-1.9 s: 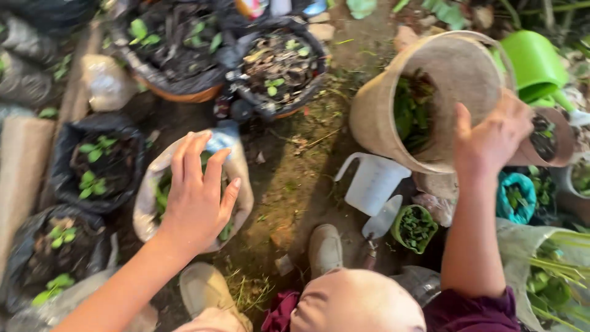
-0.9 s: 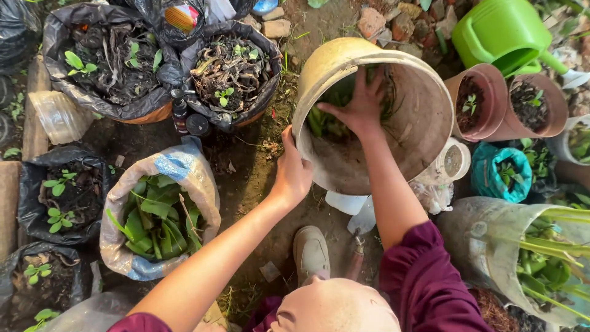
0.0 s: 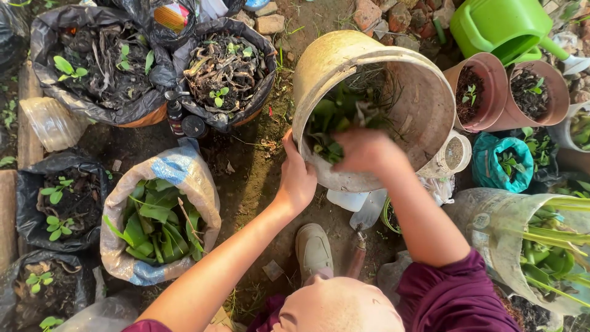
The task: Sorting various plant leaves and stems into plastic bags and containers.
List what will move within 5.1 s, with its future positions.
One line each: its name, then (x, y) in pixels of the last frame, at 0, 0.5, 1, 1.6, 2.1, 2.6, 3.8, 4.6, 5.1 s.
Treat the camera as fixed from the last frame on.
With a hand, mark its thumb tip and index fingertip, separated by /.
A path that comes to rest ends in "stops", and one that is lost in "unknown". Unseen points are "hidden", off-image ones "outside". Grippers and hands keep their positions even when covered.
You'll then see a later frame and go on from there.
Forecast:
large beige plastic bucket: (373, 113) (375, 103) (375, 95) (385, 100) (382, 83) (343, 85) stops
white and blue woven sack: (161, 217) (161, 217) (161, 217) (161, 217) (161, 217) (161, 217) (189, 219) (186, 215) (153, 228)
bunch of grass with roots: (355, 106) (360, 101) (356, 102) (392, 79) (475, 40) hidden (188, 226) (193, 216) (144, 219)
left hand: (307, 163)/(291, 126) (307, 163)/(292, 127) (311, 154)/(296, 120) (338, 142)/(306, 99) (333, 116)/(303, 90) (158, 181)/(149, 173) (127, 211)/(148, 186) (140, 204)/(152, 188) (210, 265)/(194, 233)
right hand: (335, 164)/(342, 137) (309, 82)/(326, 56) (321, 76)/(326, 67) (411, 79)/(425, 60) (486, 54)/(571, 12) unknown

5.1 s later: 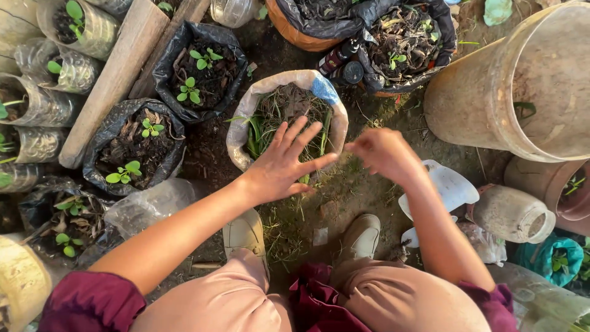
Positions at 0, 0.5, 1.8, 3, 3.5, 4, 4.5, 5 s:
white and blue woven sack: (288, 127) (289, 134) (281, 132) (285, 144) (295, 147) (289, 134) (286, 135) (285, 136)
bunch of grass with roots: (286, 115) (281, 123) (290, 130) stops
left hand: (310, 189)/(334, 150) (309, 162)/(324, 141) (258, 187)/(263, 179) (244, 171)/(247, 172) (241, 175)/(249, 172) (250, 184)/(255, 181) (241, 178)/(243, 164) (249, 188)/(246, 183)
right hand: (349, 142)/(353, 143) (343, 156)/(340, 163) (306, 181)/(287, 166) (256, 109)/(244, 96) (251, 100)/(262, 90) (331, 78)/(329, 80) (346, 75)/(343, 93) (339, 133)/(331, 133)

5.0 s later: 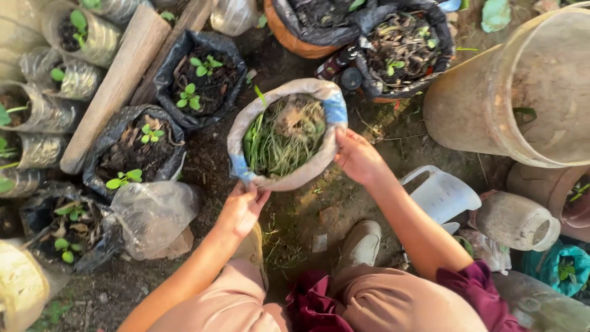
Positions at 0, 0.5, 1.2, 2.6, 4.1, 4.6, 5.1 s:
large beige plastic bucket: (514, 92) outside outside outside (475, 76) stops
white and blue woven sack: (288, 135) (272, 125) (272, 125) (272, 125) (299, 119) (295, 117) (295, 113)
bunch of broad green leaves: hidden (528, 82) (482, 102) outside (260, 110) (253, 118) (257, 121)
left hand: (253, 186)/(250, 182) (329, 138)/(322, 107) (450, 123)/(457, 73) (484, 111)/(467, 62) (250, 127)/(235, 112) (240, 123)/(240, 113) (233, 123)/(229, 104)
right hand: (340, 131)/(333, 132) (498, 135)/(510, 124) (459, 116)/(521, 87) outside (293, 151)/(256, 89) (262, 134)/(258, 118) (272, 143)/(256, 110)

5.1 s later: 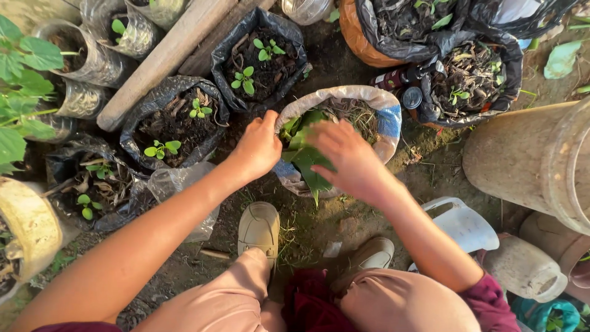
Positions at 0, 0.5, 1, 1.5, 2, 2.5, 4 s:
large beige plastic bucket: (537, 164) (537, 164) (537, 164) (537, 164) (537, 164) (537, 164) outside
white and blue woven sack: (337, 140) (330, 141) (335, 141) (337, 144) (339, 138) (335, 136) (335, 121)
bunch of broad green leaves: (309, 152) (300, 140) (312, 140) stops
left hand: (274, 139)/(273, 119) (279, 140)/(280, 126) (282, 137)/(274, 112) (303, 189)/(310, 184) (293, 185)/(302, 175) (325, 200)/(328, 175) (486, 172)/(502, 125)
right hand: (315, 172)/(306, 137) (309, 172)/(309, 157) (353, 168)/(343, 157) (383, 189)/(376, 182) (393, 165)/(398, 167) (405, 161)/(424, 151) (474, 168)/(509, 133)

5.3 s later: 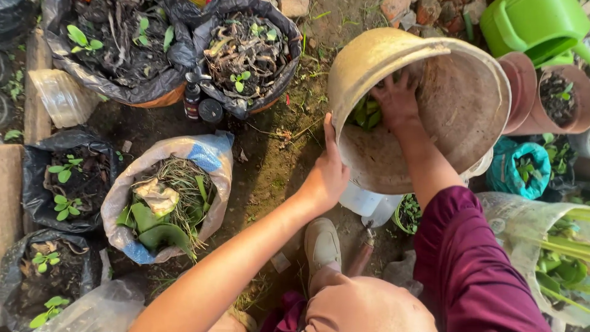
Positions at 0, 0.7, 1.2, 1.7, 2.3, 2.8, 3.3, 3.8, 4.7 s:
large beige plastic bucket: (419, 111) (409, 105) (366, 141) stops
white and blue woven sack: (168, 198) (168, 198) (168, 198) (173, 213) (134, 242) (134, 242) (141, 233) (138, 235) (148, 239)
bunch of green stems and scraps: (371, 106) (376, 90) (393, 83) (133, 218) (153, 224) (173, 222) (188, 193) (187, 192) (169, 211)
left hand: (345, 167)/(319, 119) (343, 143)/(314, 91) (218, 157)/(209, 151) (133, 208)/(141, 187) (183, 276)/(115, 200) (204, 242)/(145, 196) (215, 222)/(190, 189) (180, 174)/(223, 153) (140, 184)/(144, 162)
right hand: (384, 106)/(365, 84) (388, 90)/(393, 58) (377, 114)/(375, 69) (145, 241)/(134, 209) (152, 211)/(132, 188) (192, 186)/(199, 171) (197, 195)/(200, 188) (197, 205)/(201, 199) (162, 244)/(152, 201)

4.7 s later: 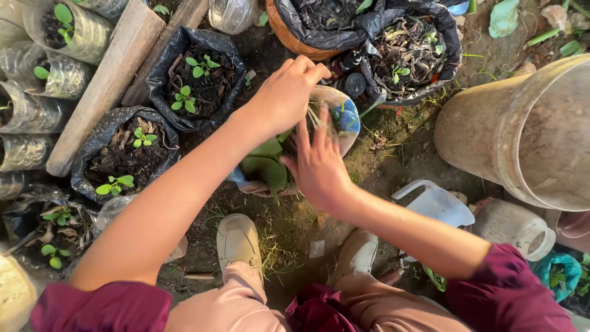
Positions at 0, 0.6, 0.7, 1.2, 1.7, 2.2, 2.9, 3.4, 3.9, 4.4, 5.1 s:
left hand: (308, 93)/(322, 75) (315, 88)/(313, 85) (314, 85)/(312, 82) (303, 99)/(307, 85) (307, 106)/(316, 93) (328, 88)/(330, 88) (284, 76)/(274, 64) (257, 181)/(286, 153) (258, 163)/(258, 154) (248, 179)/(245, 157) (238, 175)/(229, 159)
right hand: (285, 157)/(306, 113) (292, 155)/(314, 117) (302, 161)/(312, 137) (336, 197)/(333, 169) (360, 138)/(367, 138) (354, 127)/(352, 124) (381, 127)/(385, 113) (328, 140)/(316, 130) (311, 161)/(285, 129) (340, 139)/(333, 135) (277, 187)/(244, 140)

